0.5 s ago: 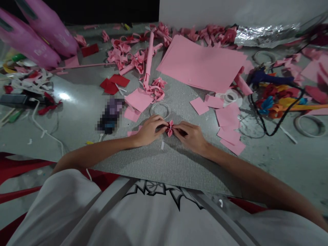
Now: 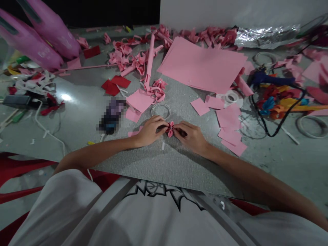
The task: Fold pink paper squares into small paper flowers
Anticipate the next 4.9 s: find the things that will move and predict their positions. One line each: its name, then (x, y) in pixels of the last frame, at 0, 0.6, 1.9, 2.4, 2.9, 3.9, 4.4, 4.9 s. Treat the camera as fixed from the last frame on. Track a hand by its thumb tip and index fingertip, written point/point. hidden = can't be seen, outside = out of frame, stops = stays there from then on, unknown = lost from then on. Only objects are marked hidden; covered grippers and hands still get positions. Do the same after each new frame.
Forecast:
right hand: (173, 129)/(169, 132) (172, 129)/(169, 131) (172, 129)/(170, 132) (170, 129)/(167, 128) (173, 128)/(170, 124) (172, 130)/(169, 130) stops

